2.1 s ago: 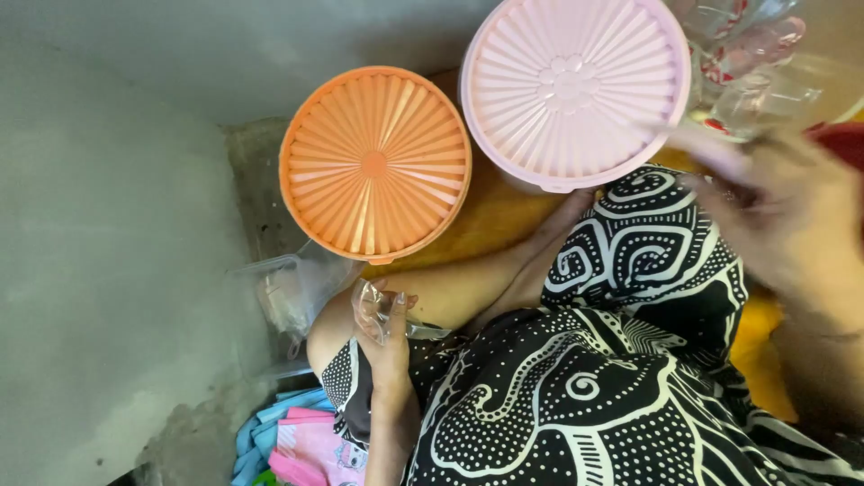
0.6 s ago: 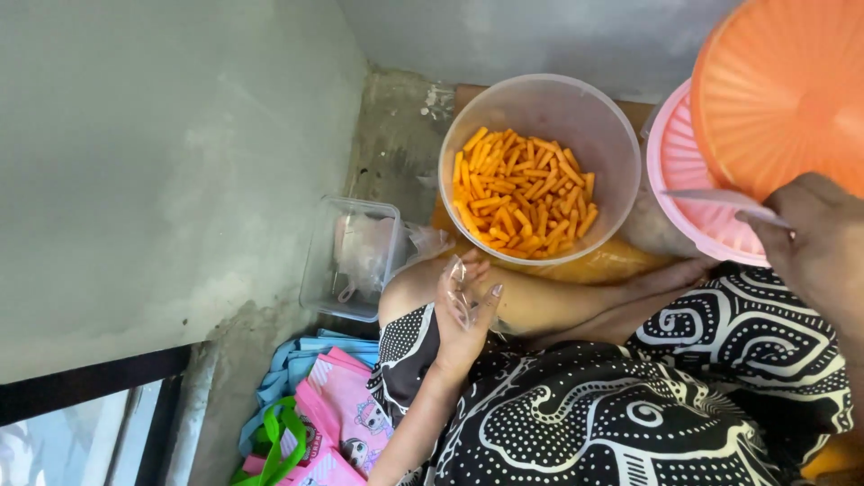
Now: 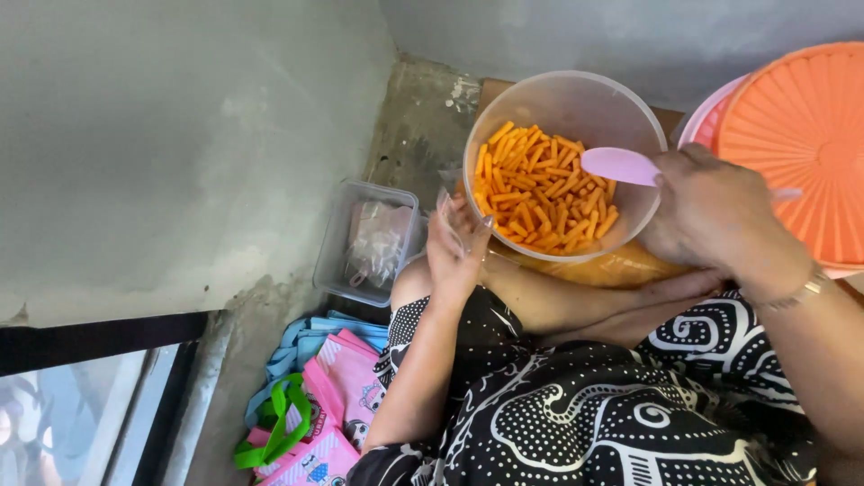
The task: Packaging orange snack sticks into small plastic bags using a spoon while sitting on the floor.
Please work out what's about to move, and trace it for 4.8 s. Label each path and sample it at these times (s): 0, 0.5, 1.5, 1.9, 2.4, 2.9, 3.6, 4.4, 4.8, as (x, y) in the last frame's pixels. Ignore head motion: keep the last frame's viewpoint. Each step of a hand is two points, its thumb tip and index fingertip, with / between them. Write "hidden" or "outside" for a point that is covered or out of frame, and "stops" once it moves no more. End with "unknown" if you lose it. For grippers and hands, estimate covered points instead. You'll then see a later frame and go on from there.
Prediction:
pink plastic spoon: (648, 170) (577, 151) (577, 163) (648, 122) (605, 133) (608, 131) (612, 145) (579, 131) (566, 153)
small clear plastic bag: (456, 227) (478, 237) (475, 213) (556, 167) (561, 161) (564, 166) (561, 170) (564, 174) (563, 181)
left hand: (491, 224)/(447, 190) (516, 234)/(476, 199) (527, 216)/(458, 178) (576, 172)/(533, 149) (588, 178)/(540, 130) (579, 178)/(536, 148) (574, 175)/(538, 126) (573, 183)/(544, 146) (576, 188)/(538, 140)
right hand: (643, 209)/(655, 180) (545, 168)/(558, 166) (586, 157)/(570, 158) (671, 108)/(655, 128) (613, 145)/(614, 152) (611, 141)/(620, 145) (612, 167)/(627, 156) (563, 166)/(580, 140) (566, 182)/(574, 170)

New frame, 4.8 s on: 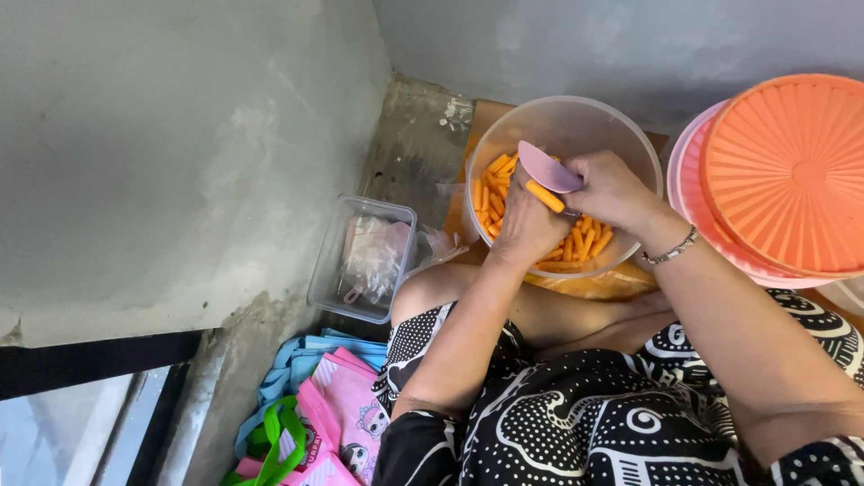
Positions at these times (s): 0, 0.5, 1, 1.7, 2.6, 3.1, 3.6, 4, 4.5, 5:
pink plastic spoon: (562, 174) (580, 163) (610, 142) (554, 184) (586, 176) (585, 178) (559, 196) (588, 209) (605, 190) (599, 135)
small clear plastic bag: (560, 200) (562, 193) (573, 181) (554, 166) (513, 172) (513, 175) (500, 180) (490, 180) (490, 179) (544, 177)
left hand: (575, 206)/(538, 161) (566, 208)/(541, 176) (569, 205)/(552, 176) (551, 199)/(532, 173) (518, 186)/(498, 171) (524, 187)/(498, 170) (495, 186)/(477, 163) (501, 190)/(468, 174) (507, 189)/(465, 173) (549, 195)/(522, 164)
right hand: (562, 201)/(569, 190) (573, 190)/(578, 168) (599, 164)/(612, 147) (544, 204)/(553, 190) (584, 182)/(598, 170) (543, 191)/(552, 190) (521, 208)/(538, 201) (555, 197)/(558, 209) (580, 174)/(591, 193) (599, 134)/(591, 128)

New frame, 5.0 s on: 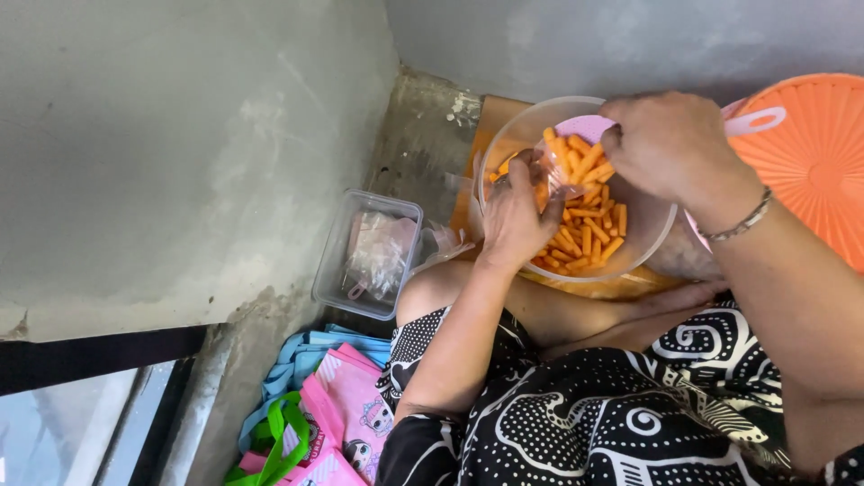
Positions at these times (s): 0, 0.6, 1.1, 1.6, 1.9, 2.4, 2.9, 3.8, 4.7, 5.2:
pink plastic spoon: (614, 131) (645, 127) (606, 168) (597, 195) (597, 215) (596, 214) (643, 149) (605, 167) (613, 184) (607, 187)
small clear plastic bag: (556, 173) (553, 178) (541, 174) (538, 176) (514, 170) (502, 175) (554, 175) (562, 183) (540, 167) (537, 167)
left hand: (560, 191)/(534, 160) (566, 195)/(527, 162) (564, 193)/(520, 169) (555, 190)/(513, 169) (539, 179)/(489, 161) (521, 175)/(469, 169) (564, 191)/(533, 172) (577, 195)/(549, 159) (552, 172)/(513, 154) (555, 168)/(514, 152)
right hand: (614, 129)/(605, 123) (647, 138)/(659, 137) (552, 179)/(556, 178) (536, 215)/(544, 207) (539, 203)/(542, 222) (585, 199)/(590, 213) (656, 126)/(644, 144) (602, 180)/(594, 176) (555, 211)/(561, 192) (549, 203)/(558, 198)

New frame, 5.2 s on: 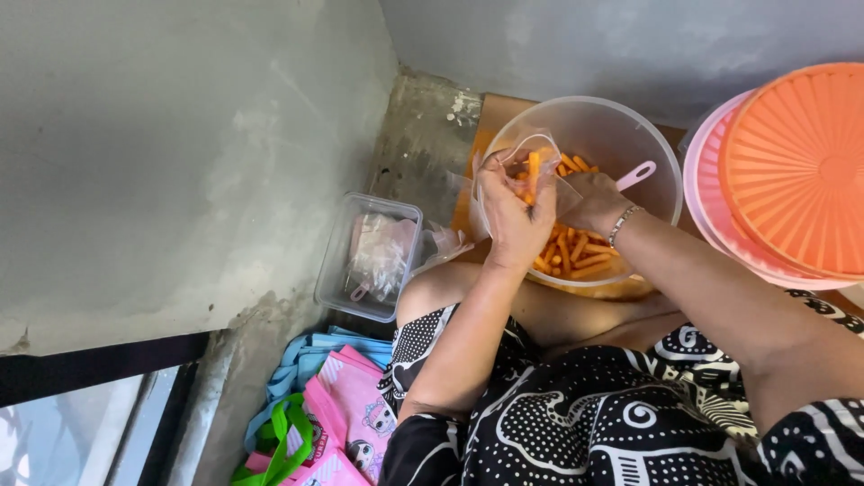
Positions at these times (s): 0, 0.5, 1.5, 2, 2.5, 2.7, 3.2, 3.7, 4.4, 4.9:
pink plastic spoon: (610, 186) (621, 189) (594, 204) (685, 142) (626, 145) (631, 133) (629, 141) (613, 135) (639, 207) (630, 268)
small clear plastic bag: (535, 170) (531, 170) (444, 166) (578, 176) (567, 180) (572, 179) (572, 188) (578, 183) (604, 243) (604, 224)
left hand: (553, 171)/(511, 155) (541, 173)/(504, 155) (466, 172)/(409, 159) (599, 196)/(562, 154) (591, 193)/(543, 143) (591, 192)/(547, 143) (596, 187)/(545, 147) (615, 229)/(517, 141) (609, 294)/(583, 186) (602, 279)/(594, 253)
right hand: (551, 203)/(561, 197) (551, 210)/(570, 210) (578, 181)/(576, 196) (666, 111)/(675, 148) (585, 169)/(604, 179) (620, 149)/(627, 141) (613, 183)/(644, 112) (615, 171)/(626, 134) (664, 231)/(625, 178) (637, 278)/(620, 229)

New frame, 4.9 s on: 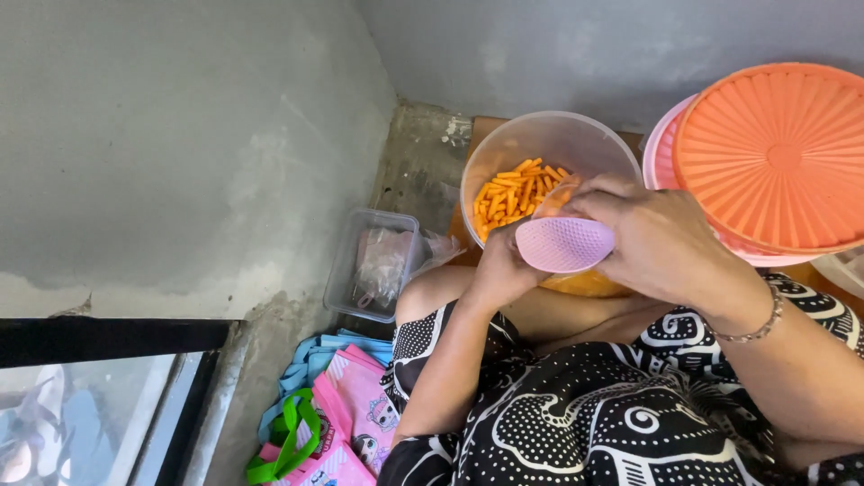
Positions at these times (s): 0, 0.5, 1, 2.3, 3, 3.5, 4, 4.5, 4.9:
pink plastic spoon: (578, 244) (610, 219) (634, 212) (580, 197) (562, 151) (582, 194) (563, 208) (551, 178) (580, 146)
small clear plastic bag: (556, 209) (561, 226) (573, 217) (528, 213) (516, 191) (521, 191) (513, 189) (506, 199) (517, 196)
left hand: (563, 261)/(555, 238) (561, 268)/(552, 218) (547, 256)/(546, 250) (558, 227)/(524, 197) (546, 203)/(503, 185) (553, 202)/(507, 193) (549, 190)/(504, 178) (528, 199)/(498, 184) (533, 207)/(490, 182)
right hand: (585, 253)/(566, 211) (625, 221)/(598, 204) (633, 212)/(616, 195) (559, 219)/(575, 183) (542, 157)/(550, 151) (545, 192)/(549, 197) (536, 216)/(537, 210) (541, 167)/(541, 174) (576, 131)/(559, 139)

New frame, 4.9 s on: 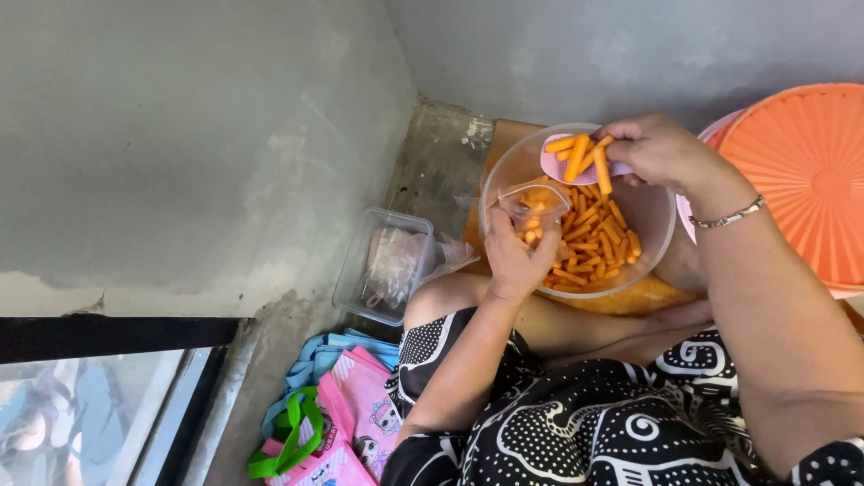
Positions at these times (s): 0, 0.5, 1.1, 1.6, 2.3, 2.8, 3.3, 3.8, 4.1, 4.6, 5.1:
pink plastic spoon: (605, 165) (588, 177) (588, 194) (592, 194) (555, 188) (611, 193) (602, 223) (590, 231) (630, 153) (615, 188) (626, 200)
small clear plastic bag: (535, 213) (544, 213) (544, 225) (541, 223) (538, 230) (563, 245) (564, 263) (563, 268) (543, 232) (526, 215) (526, 213)
left hand: (552, 225)/(508, 196) (570, 225)/(525, 210) (565, 230)/(530, 202) (555, 230)/(519, 189) (556, 240)/(534, 214) (562, 248)/(554, 216) (574, 262)/(564, 209) (577, 261)/(566, 211) (553, 229)/(541, 200) (541, 217)/(521, 205) (540, 215)/(520, 194)
right hand: (601, 149)/(583, 155) (573, 183)/(579, 196) (583, 206)/(577, 200) (568, 244)/(601, 196) (539, 219)/(556, 186) (619, 215)/(618, 198) (626, 233)/(589, 223) (610, 243)/(591, 240) (594, 182)/(627, 171) (564, 187)/(572, 184) (581, 211)/(592, 219)

